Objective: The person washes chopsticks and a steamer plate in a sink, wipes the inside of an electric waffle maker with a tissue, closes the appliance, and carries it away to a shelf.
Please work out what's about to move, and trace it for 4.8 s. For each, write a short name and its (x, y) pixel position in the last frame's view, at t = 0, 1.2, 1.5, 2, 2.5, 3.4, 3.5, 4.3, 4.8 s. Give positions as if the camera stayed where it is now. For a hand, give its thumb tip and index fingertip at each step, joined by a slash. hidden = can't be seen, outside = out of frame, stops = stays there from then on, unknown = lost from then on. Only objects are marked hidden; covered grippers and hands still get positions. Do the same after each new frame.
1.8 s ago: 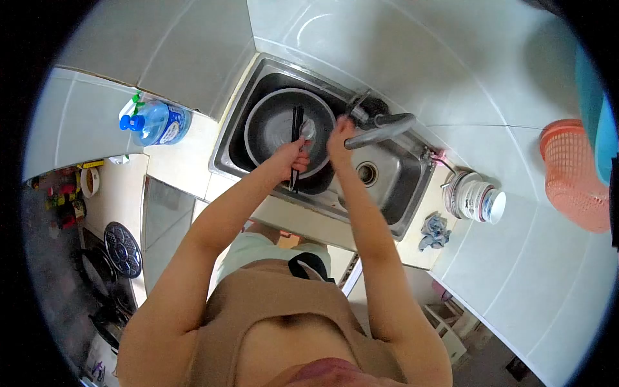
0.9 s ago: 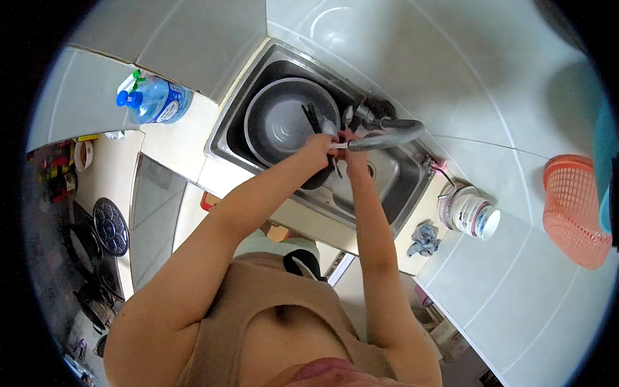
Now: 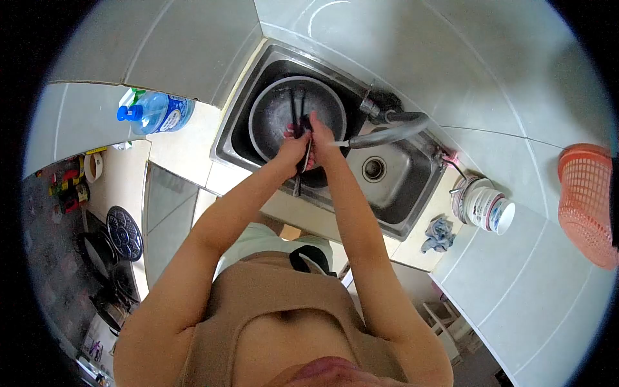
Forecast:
black chopsticks: (299, 135) (330, 136) (337, 145) (293, 141) (296, 150) (307, 132) (307, 132) (356, 192) (410, 218)
metal spoons: (307, 150) hidden hidden hidden (305, 123) (316, 130) (317, 129) (398, 170) (447, 198)
left hand: (312, 135)/(312, 144) (329, 124)/(332, 131) (342, 141)/(343, 145) (298, 131)/(305, 140) (304, 142)/(306, 150) (318, 132)/(322, 132) (317, 133)/(321, 135) (362, 199)/(354, 208) (411, 225)/(403, 231)
right hand: (311, 115)/(304, 125) (335, 159)/(335, 167) (346, 168)/(343, 175) (319, 137)/(318, 137) (307, 126)/(306, 122) (338, 98)/(345, 101) (322, 122)/(319, 134) (400, 170)/(405, 159) (444, 201)/(437, 202)

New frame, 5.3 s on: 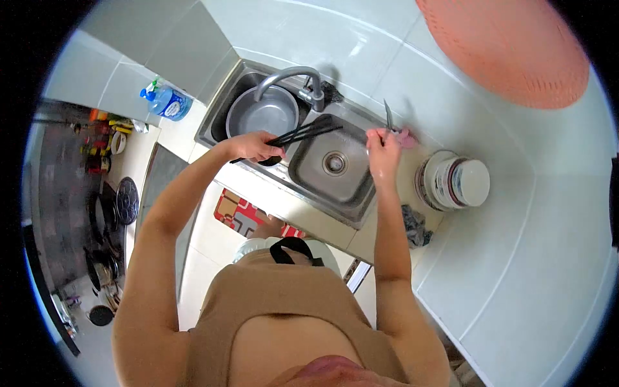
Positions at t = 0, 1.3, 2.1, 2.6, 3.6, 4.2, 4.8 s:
black chopsticks: (285, 139) (302, 141) (285, 182) (181, 264) (131, 343) (88, 359) (60, 321)
metal spoons: (389, 121) (343, 144) (332, 122) (155, 234) (123, 340) (110, 310) (91, 333)
left hand: (286, 152)/(286, 159) (313, 142)/(317, 153) (286, 188)/(280, 205) (170, 278)/(173, 285) (124, 354)/(124, 350) (88, 367)/(87, 365) (67, 337)/(65, 340)
right hand: (366, 133)/(368, 137) (338, 139)/(335, 140) (318, 122)/(309, 117) (155, 245)/(159, 240) (126, 344)/(129, 343) (109, 312)/(110, 309) (92, 334)/(93, 334)

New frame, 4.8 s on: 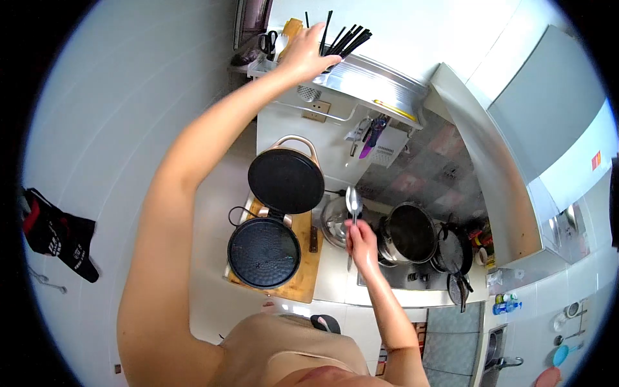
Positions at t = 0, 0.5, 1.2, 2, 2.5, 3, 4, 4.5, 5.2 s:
metal spoons: (352, 221) (298, 44) (325, 29) hidden hidden hidden hidden hidden hidden
perforated metal steamer plate: (457, 288) (457, 288) (457, 288) (457, 288) (459, 287) (480, 313) (492, 349) (496, 349) (491, 351)
pink sponge cloth: outside outside outside outside outside outside outside (498, 346) (490, 344)
left hand: (337, 55)/(320, 26) (298, 31)/(295, 25) (312, 45)/(321, 33) (418, 328)/(417, 314) (451, 296)/(450, 298) (473, 317)/(473, 315) (493, 344)/(492, 341) (489, 345)/(488, 344) (484, 345)/(485, 345)
right hand: (352, 226)/(346, 226) (322, 84)/(337, 75) (395, 310)/(401, 305) outside outside outside outside (493, 360)/(488, 363) (487, 360)/(483, 362)

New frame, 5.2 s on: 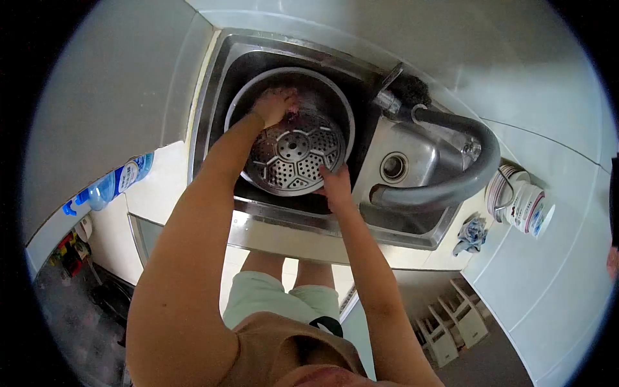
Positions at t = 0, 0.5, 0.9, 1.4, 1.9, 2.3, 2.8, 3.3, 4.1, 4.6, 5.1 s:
perforated metal steamer plate: (294, 147) (300, 141) (295, 140) (296, 143) (313, 155) (313, 172) (301, 178) (308, 157) (299, 143) (301, 156) (298, 148)
pink sponge cloth: (288, 103) (273, 162) (332, 130) (320, 101) (303, 86) (352, 112) (346, 126) (277, 153) (274, 128) (293, 175) (260, 96)
left hand: (287, 108)/(294, 98) (266, 176)/(273, 166) (327, 148)/(332, 139) (315, 105)/(315, 94) (300, 97)/(299, 94) (335, 108)/(334, 97) (330, 120)/(329, 108) (277, 166)/(274, 153) (271, 128)/(274, 120) (293, 202)/(292, 178) (270, 111)/(261, 90)
right hand: (322, 167)/(332, 160) (347, 148)/(335, 155) (346, 145)/(336, 146) (340, 148)/(335, 145) (348, 184)/(352, 169) (343, 156)/(346, 151) (332, 151)/(339, 149) (341, 163)/(342, 160) (347, 142)/(333, 142) (351, 143)/(332, 138) (341, 173)/(346, 165)

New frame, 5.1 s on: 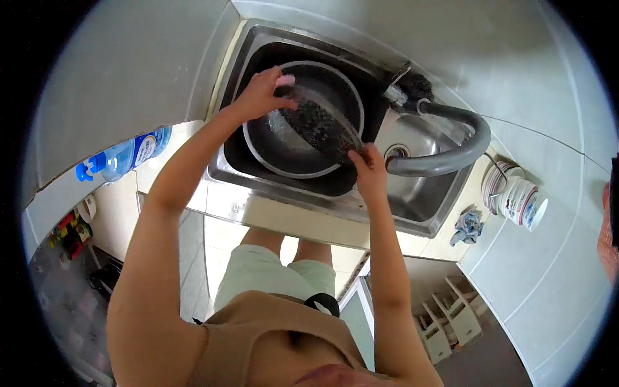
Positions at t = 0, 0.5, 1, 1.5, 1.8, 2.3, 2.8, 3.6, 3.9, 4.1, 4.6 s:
perforated metal steamer plate: (320, 126) (335, 142) (329, 144) (329, 143) (331, 132) (336, 124) (334, 137) (316, 136) (336, 140) (351, 161) (427, 216)
pink sponge cloth: (285, 80) (314, 97) (355, 111) (364, 123) (291, 89) (288, 108) (296, 115) (338, 101) (296, 139) (292, 124) (295, 118)
left hand: (290, 96)/(283, 76) (317, 101)/(314, 99) (355, 110)/(353, 103) (367, 124)/(348, 108) (299, 76)/(294, 83) (290, 99)/(290, 107) (297, 121)/(300, 113) (337, 102)/(333, 95) (296, 143)/(297, 134) (295, 126)/(294, 116) (302, 126)/(301, 123)
right hand: (351, 155)/(356, 149) (355, 150)/(361, 135) (353, 153)/(354, 142) (351, 139)/(352, 135) (371, 158)/(372, 156) (370, 138)/(372, 134) (350, 138)/(353, 133) (355, 126)/(341, 124) (378, 141)/(363, 132) (398, 176)/(384, 165) (440, 251)/(448, 240)

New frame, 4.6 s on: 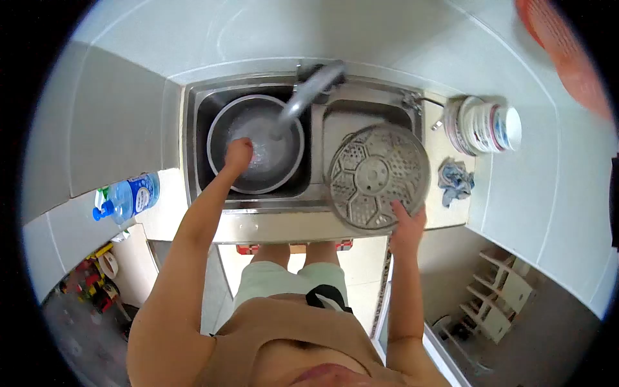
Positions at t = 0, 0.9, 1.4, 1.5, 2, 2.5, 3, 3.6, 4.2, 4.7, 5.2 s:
perforated metal steamer plate: (377, 177) (490, 193) (513, 141) (512, 136) (504, 133) stops
pink sponge cloth: (248, 145) (283, 159) (272, 170) (275, 166) (411, 98) (431, 99) (423, 105) stops
left hand: (249, 148)/(250, 147) (299, 156)/(279, 133) (283, 165)/(265, 147) (285, 162)/(269, 148) (425, 107)/(422, 84) (427, 98)/(437, 94) (434, 173)/(435, 171) (308, 247)/(301, 226) (236, 308)/(222, 294) outside (301, 255)/(305, 231)
right hand: (395, 201)/(402, 188) (506, 246)/(515, 239) (523, 182)/(530, 172) (519, 176)/(526, 166) (520, 182)/(530, 167) (460, 256)/(478, 242) (444, 201)/(450, 195) (391, 211)/(389, 193) (248, 311)/(218, 310) outside/(323, 386) (421, 281)/(427, 273)

